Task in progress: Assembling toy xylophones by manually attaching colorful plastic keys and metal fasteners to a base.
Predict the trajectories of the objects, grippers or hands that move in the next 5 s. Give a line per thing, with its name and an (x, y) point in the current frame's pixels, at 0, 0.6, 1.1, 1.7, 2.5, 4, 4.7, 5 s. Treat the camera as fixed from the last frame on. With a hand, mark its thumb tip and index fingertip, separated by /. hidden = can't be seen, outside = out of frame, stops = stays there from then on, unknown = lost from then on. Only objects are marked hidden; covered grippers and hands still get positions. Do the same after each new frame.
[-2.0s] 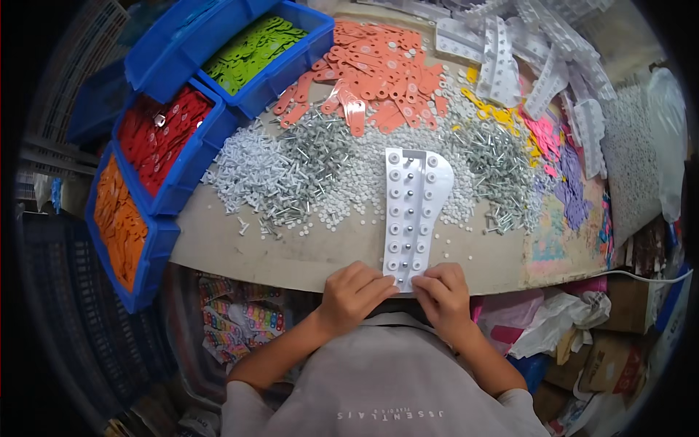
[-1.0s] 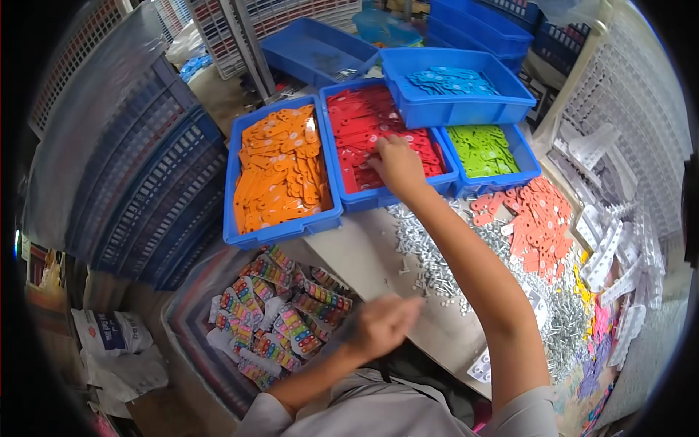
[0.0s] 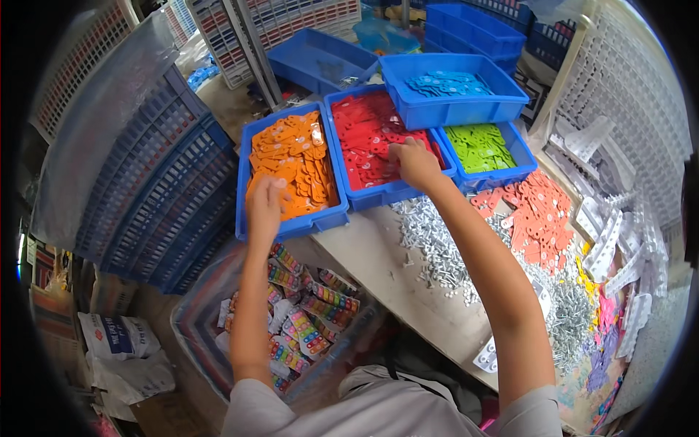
orange xylophone key: hidden (422, 264) (491, 297) (500, 289) (534, 284) hidden (535, 288) (535, 288)
red xylophone key: hidden (529, 243) (552, 308) (561, 300) (524, 299) stops
green xylophone key: hidden hidden hidden hidden hidden hidden (559, 255) (540, 315)
left hand: (280, 179)/(283, 188) (411, 280)/(412, 271) (470, 297)/(468, 298) (481, 289)/(478, 291) (516, 275)/(511, 270) (426, 110)/(426, 110) (427, 66)/(423, 62) (424, 53)/(421, 42)
right hand: (397, 164)/(398, 157) (524, 260)/(526, 227) (551, 315)/(561, 302) (566, 308)/(566, 301) (524, 300)/(536, 291) (489, 154)/(485, 150) (555, 259)/(556, 255) (529, 320)/(535, 319)

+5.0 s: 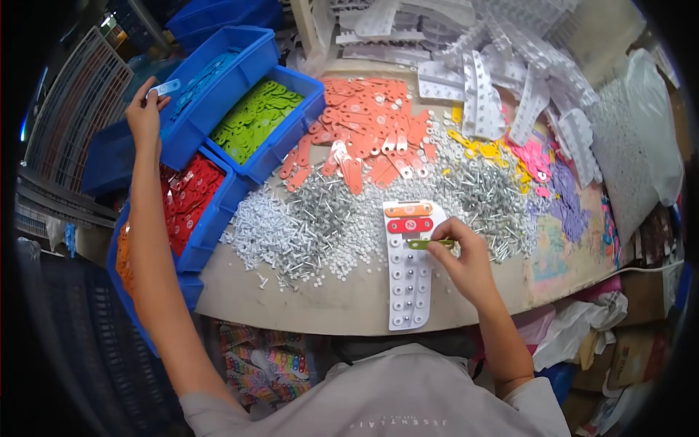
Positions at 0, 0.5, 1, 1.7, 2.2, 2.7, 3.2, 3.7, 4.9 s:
blue xylophone key: (164, 88) (399, 223) (418, 243) stops
green xylophone key: (429, 245) (408, 261) (412, 258) stops
salmon xylophone key: hidden hidden hidden hidden (408, 147) (413, 191) (417, 274) stops
yellow xylophone key: hidden hidden hidden hidden hidden (469, 142) (448, 285) (410, 291) (410, 290)
left hand: (158, 89)/(153, 79) (377, 229)/(375, 224) (402, 245)/(394, 240) (397, 171)/(403, 166) (398, 170)/(396, 160) (408, 190)/(402, 190) (410, 276)/(400, 272) (401, 275)/(389, 254) (371, 292)/(368, 284)
right hand: (430, 247)/(437, 241) (410, 260)/(418, 255) (410, 260)/(438, 236) (454, 231)/(464, 221) (455, 135)/(458, 134) (465, 141)/(466, 134) (458, 278)/(465, 276) (417, 290)/(426, 287) (543, 172)/(550, 167)

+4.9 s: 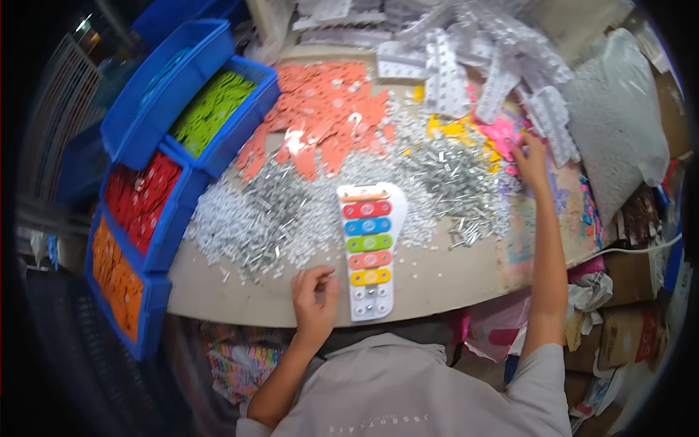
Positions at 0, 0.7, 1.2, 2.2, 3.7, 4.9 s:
purple xylophone key: hidden hidden hidden (517, 193) (370, 309) (370, 309)
left hand: (332, 280)/(328, 272) (362, 292)/(341, 263) (345, 295)/(327, 270) (340, 292)/(329, 274) (342, 300)/(331, 281) (247, 257)/(244, 256)
right hand: (513, 148)/(520, 143) (376, 292)/(383, 287) (411, 268)/(421, 269) (514, 191)/(515, 191) (500, 237)/(502, 236) (492, 238)/(491, 239)

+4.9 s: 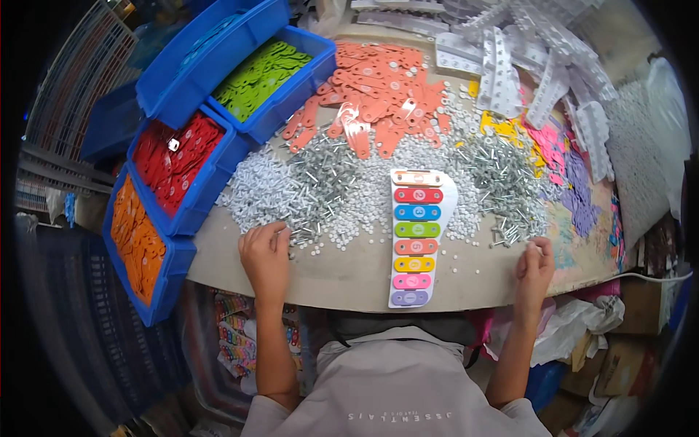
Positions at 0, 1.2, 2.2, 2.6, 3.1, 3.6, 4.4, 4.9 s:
left hand: (285, 231)/(282, 229) (395, 167)/(395, 170) (405, 170)/(398, 173) (409, 176)/(394, 178) (410, 175)/(396, 178) (288, 218)/(286, 216) (342, 237)/(337, 237) (359, 247)/(356, 243)
right hand: (530, 243)/(529, 244) (440, 179)/(443, 180) (437, 178)/(442, 186) (435, 179)/(447, 191) (436, 178)/(449, 188) (525, 235)/(526, 238) (510, 250)/(514, 244) (517, 252)/(519, 247)

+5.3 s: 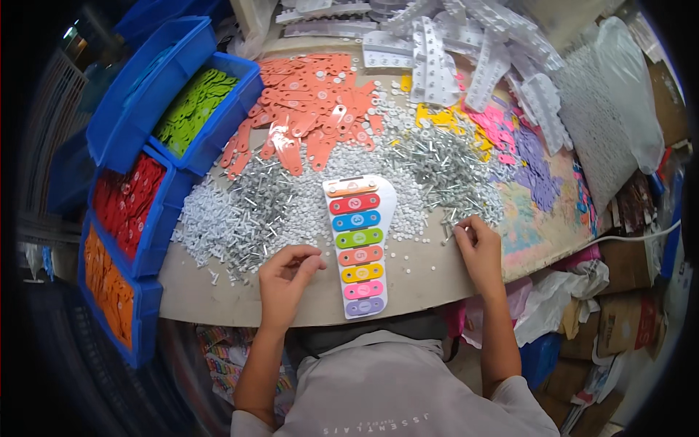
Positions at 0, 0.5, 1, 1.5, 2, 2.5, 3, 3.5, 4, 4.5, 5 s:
small fastener pin: (323, 256) (336, 203) (340, 206) (347, 204) (341, 206) (335, 207) stops
small fastener pin: (453, 227) (384, 203) (372, 202) stops
small fastener pin: hidden hidden hidden hidden hidden hidden hidden (328, 224) (340, 222) (346, 223) (352, 221)
left hand: (316, 257)/(317, 252) (334, 204)/(338, 204) (340, 201)/(336, 196) (358, 200)/(339, 202) (342, 203)/(328, 199) (260, 224)/(259, 219) (260, 222)/(256, 218) (333, 227)/(339, 221) (345, 220)/(345, 214) (352, 220)/(340, 202) (360, 219)/(345, 198)
right hand: (459, 229)/(462, 231) (392, 203)/(392, 208) (383, 197)/(387, 201) (383, 197)/(397, 184) (391, 191)/(401, 176) (501, 216)/(503, 209) (502, 217)/(501, 214) (500, 220)/(499, 217) (400, 215)/(392, 205) (382, 220)/(384, 204) (385, 213)/(395, 181)

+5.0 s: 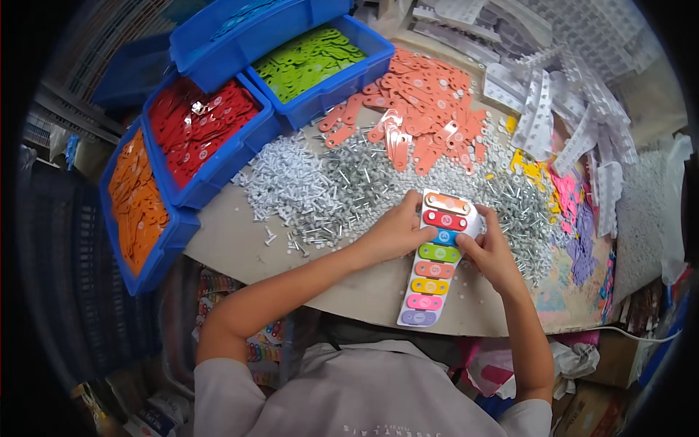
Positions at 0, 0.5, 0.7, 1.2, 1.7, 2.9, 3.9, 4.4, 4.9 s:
small fastener pin: hidden hidden hidden hidden (407, 243) (428, 251) stops
small fastener pin: hidden hidden hidden hidden (517, 262) (454, 256) stops
small fastener pin: hidden hidden hidden hidden hidden hidden hidden (377, 261) (412, 264)
small fastener pin: hidden hidden hidden hidden hidden hidden hidden (544, 294) (444, 271)
left hand: (434, 233)/(424, 208) (398, 214)/(394, 197) (338, 200)/(338, 197) (332, 200)/(330, 197) (383, 240)/(388, 236) (430, 249)/(419, 234) (305, 221)/(305, 215) (368, 259)/(369, 252) (408, 266)/(412, 263)
right hand: (458, 236)/(473, 210) (507, 238)/(517, 222) (550, 267)/(553, 263) (541, 276)/(541, 277) (516, 267)/(514, 263) (451, 253)/(453, 259) (543, 285)/(542, 284) (537, 286)/(532, 290) (451, 271)/(451, 279)

